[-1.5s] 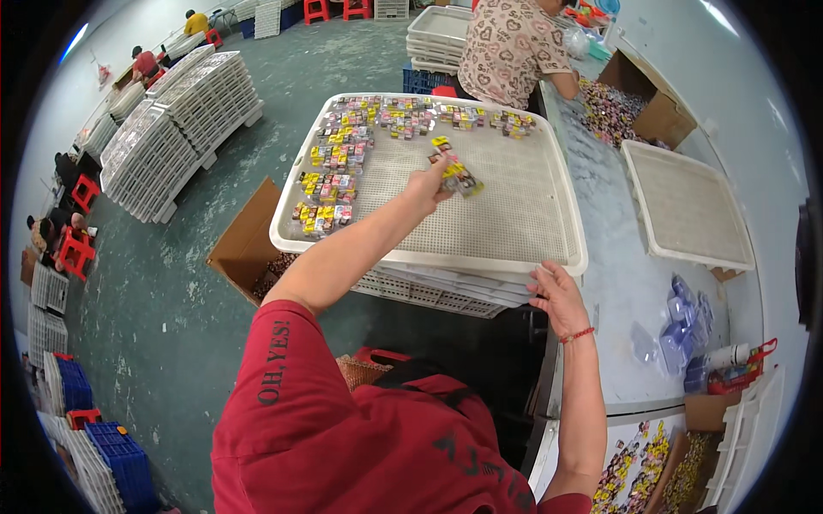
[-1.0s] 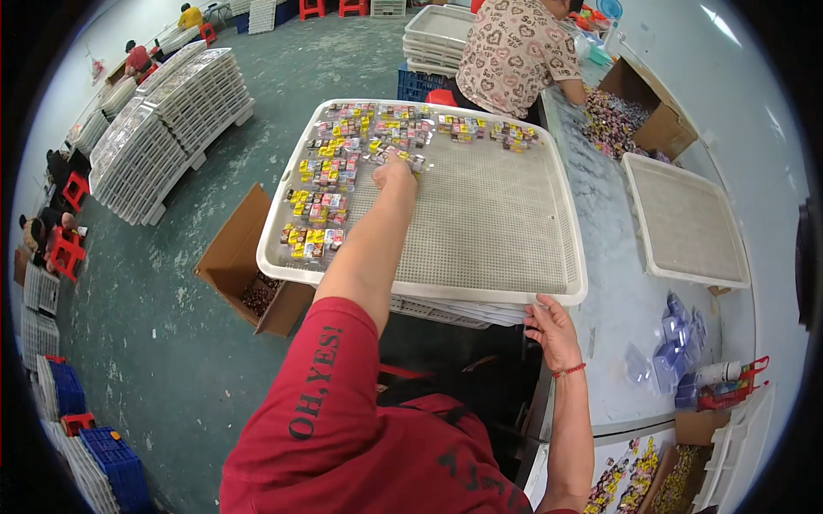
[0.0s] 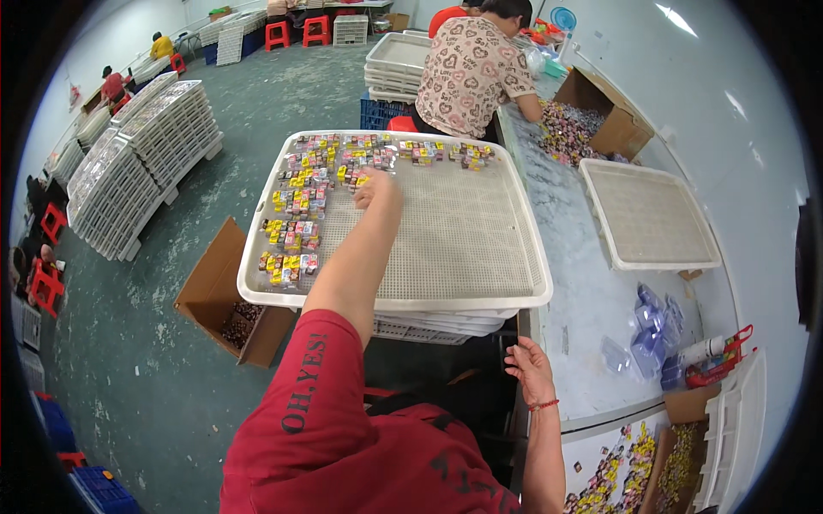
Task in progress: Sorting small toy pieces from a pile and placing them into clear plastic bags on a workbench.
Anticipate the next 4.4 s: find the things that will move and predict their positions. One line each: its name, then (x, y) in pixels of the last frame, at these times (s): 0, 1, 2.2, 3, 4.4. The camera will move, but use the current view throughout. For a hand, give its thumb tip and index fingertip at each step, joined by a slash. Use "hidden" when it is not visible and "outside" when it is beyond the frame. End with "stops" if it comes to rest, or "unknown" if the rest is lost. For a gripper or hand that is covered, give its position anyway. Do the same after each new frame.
clear plastic blister tray: hidden (596, 356) (608, 350) (611, 341) (541, 467)
left hand: (376, 170)/(361, 193) (361, 397)/(366, 397) (603, 366)/(602, 359) (626, 346)/(623, 340) (593, 454)/(602, 454)
right hand: (514, 348)/(515, 338) (487, 485)/(511, 468) (507, 469)/(527, 457) (519, 468)/(541, 459) (582, 496)/(592, 494)

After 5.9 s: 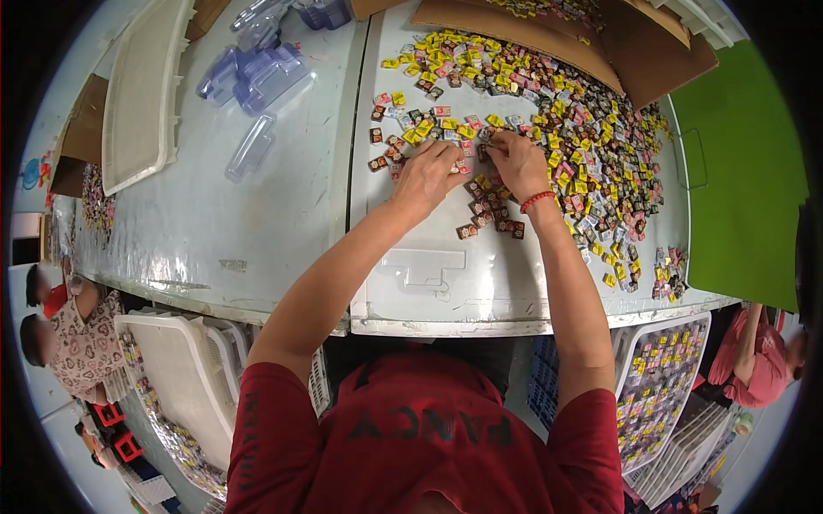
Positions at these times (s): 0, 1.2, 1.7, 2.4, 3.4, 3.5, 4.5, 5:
small bunch of pink and pale toy pieces: hidden (471, 152) (416, 261) (403, 251) stops
brown toy piece: hidden (481, 160) (445, 259) (434, 261) (422, 258) stops
black toy piece: hidden hidden hidden hidden (402, 189) (402, 189) (409, 199) (412, 203)
left hand: (464, 177)/(458, 160) (473, 153)/(475, 142) (418, 259)/(420, 243) (408, 259)/(412, 247) (384, 175)/(390, 158) (388, 174)/(395, 157) (394, 130)/(401, 119) (395, 128)/(399, 115)
right hand: (493, 147)/(493, 139) (482, 166)/(486, 150) (452, 261)/(455, 241) (441, 266)/(443, 251) (420, 201)/(407, 181) (420, 196)/(405, 175) (422, 208)/(415, 191) (419, 212)/(413, 193)

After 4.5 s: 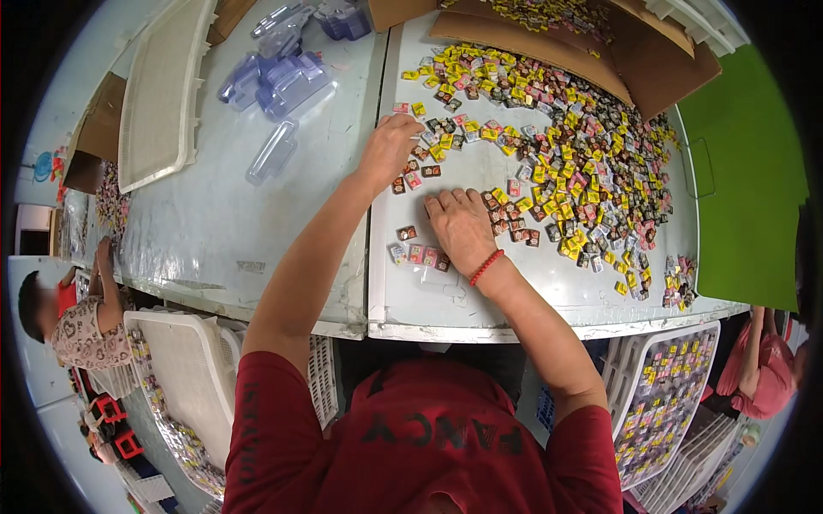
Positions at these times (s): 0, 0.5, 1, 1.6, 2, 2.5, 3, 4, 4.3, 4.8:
black toy piece: (427, 205) (430, 210) (430, 213) (441, 206) (479, 254) (464, 250) (475, 253) stops
yellow toy piece: hidden hidden hidden (437, 147) (454, 250) (453, 252) (462, 255) stops
left hand: (412, 140)/(418, 129) (413, 138)/(417, 125) (409, 147)/(410, 135) (441, 161)/(443, 148) (452, 250)/(452, 234) (449, 266)/(450, 254) (412, 234)/(414, 211) (413, 256)/(411, 243) (411, 258)/(410, 248) (415, 260)/(417, 253)
right hand: (440, 216)/(433, 199) (436, 219)/(430, 201) (432, 222)/(431, 205) (441, 215)/(443, 199) (481, 263)/(485, 248) (475, 269)/(469, 254) (488, 250)/(489, 234) (485, 238)/(490, 222) stops

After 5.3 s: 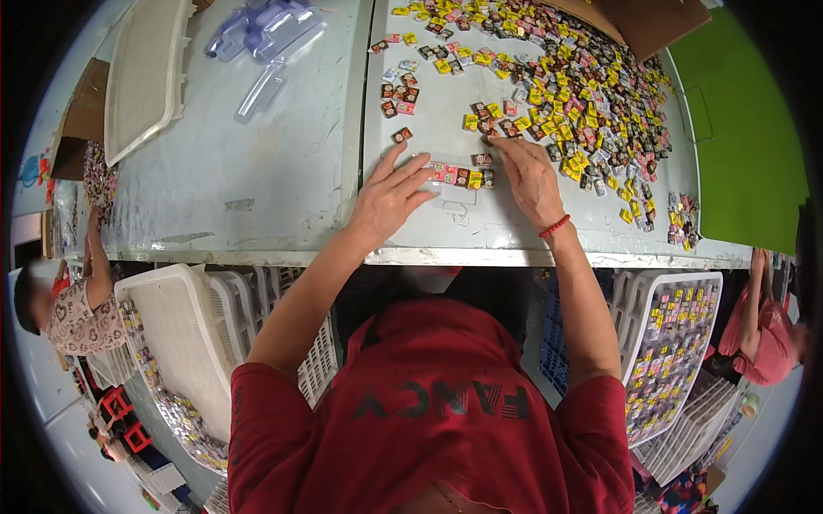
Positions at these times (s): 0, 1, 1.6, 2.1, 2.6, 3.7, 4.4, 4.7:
yellow toy piece: hidden hidden (566, 167) (565, 158) (496, 181) stops
small bunch of brown toy pieces: hidden hidden hidden hidden hidden (489, 136) (489, 128) (504, 108)
left hand: (426, 196)/(427, 173) (458, 227)/(465, 178) (470, 228)/(471, 174) (404, 195)/(386, 148) (472, 223)/(479, 181) (483, 156)/(484, 142) (491, 139)/(485, 121) (508, 118)/(504, 98)
right hand: (503, 157)/(497, 143) (482, 210)/(490, 179) (559, 173)/(571, 156) (564, 166)/(570, 152) (498, 186)/(501, 183) (527, 156)/(529, 140) (526, 161)/(531, 146) (529, 163)/(534, 147)

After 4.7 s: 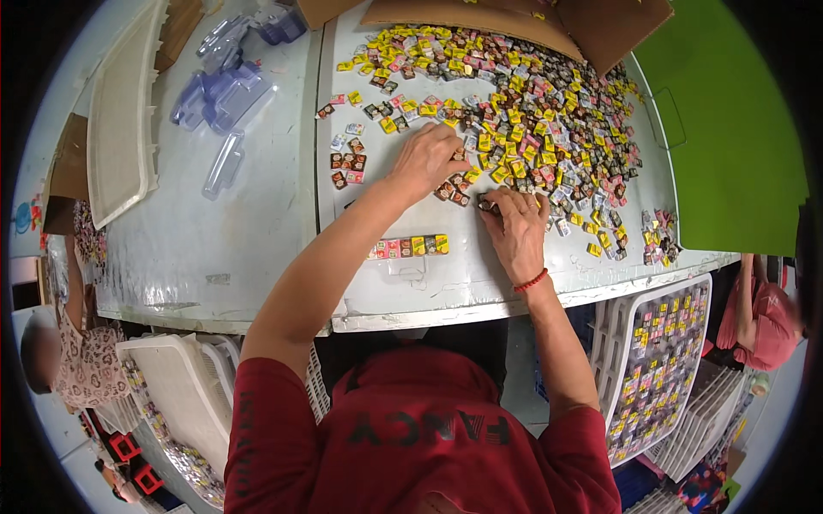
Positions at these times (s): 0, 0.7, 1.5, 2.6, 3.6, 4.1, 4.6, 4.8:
clear plastic blister tray: (409, 251) (409, 251) (409, 251) (409, 251) (290, 251) (242, 243) (226, 239) (226, 239)
clear plastic blister tray: (222, 164) (222, 164) (222, 164) (222, 164) (222, 164) (231, 154) (238, 147) (235, 153)
small bunch of brown toy pieces: (459, 155) (453, 152) (402, 266) (403, 264) hidden hidden (228, 251) (228, 251)
dark toy piece: (486, 204) (488, 201) (425, 261) (421, 262) hidden hidden (237, 245) (237, 245)
left hand: (464, 165)/(457, 145) (461, 161)/(452, 151) (402, 275)/(396, 261) (399, 271)/(394, 257) (321, 280)/(293, 234) (253, 174)/(246, 167) (241, 159)/(237, 163) (229, 158)/(227, 165)
right hand: (487, 211)/(491, 195) (489, 213)/(493, 198) (433, 267)/(429, 252) (428, 271)/(424, 254) (317, 274)/(299, 228) (252, 275)/(240, 234) (320, 275)/(314, 234) (318, 233)/(317, 193)

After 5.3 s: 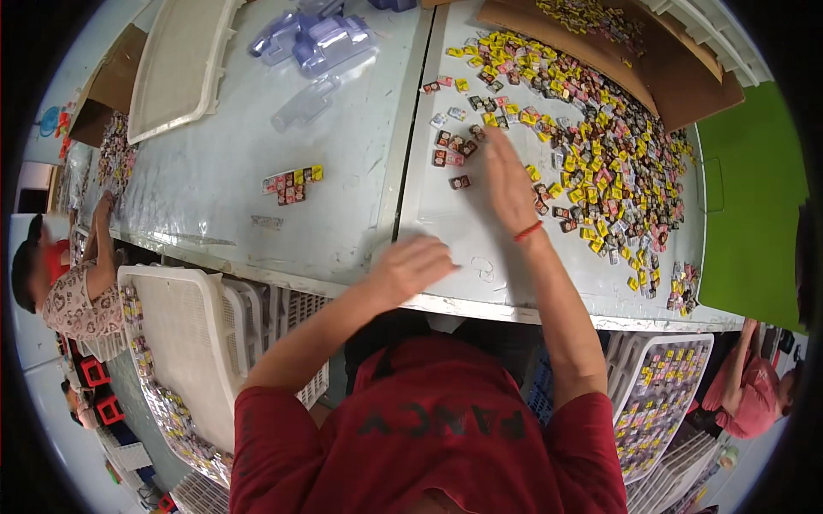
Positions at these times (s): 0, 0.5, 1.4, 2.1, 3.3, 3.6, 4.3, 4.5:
clear plastic blister tray: (460, 261) (469, 245) stops
small bunch of pink and brown toy pieces: (447, 158) (448, 159) (450, 191) (465, 179) (464, 235) (465, 223) stops
dark brown toy piece: (459, 182) (461, 184) (495, 181) (497, 158) (475, 237) (475, 229) stops
left hand: (442, 267)/(446, 259) (439, 167)/(438, 149) (451, 207)/(443, 183) (463, 188)/(465, 168) (461, 241)/(466, 228) (459, 242)/(464, 227) (451, 253)/(457, 215) (447, 234)/(452, 215)
right hand: (482, 157)/(484, 130) (457, 187)/(468, 177) (493, 190)/(490, 169) (495, 170)/(492, 147) (477, 247)/(479, 232) (475, 243)/(480, 230) (476, 242)/(477, 223) (478, 241)/(478, 222)

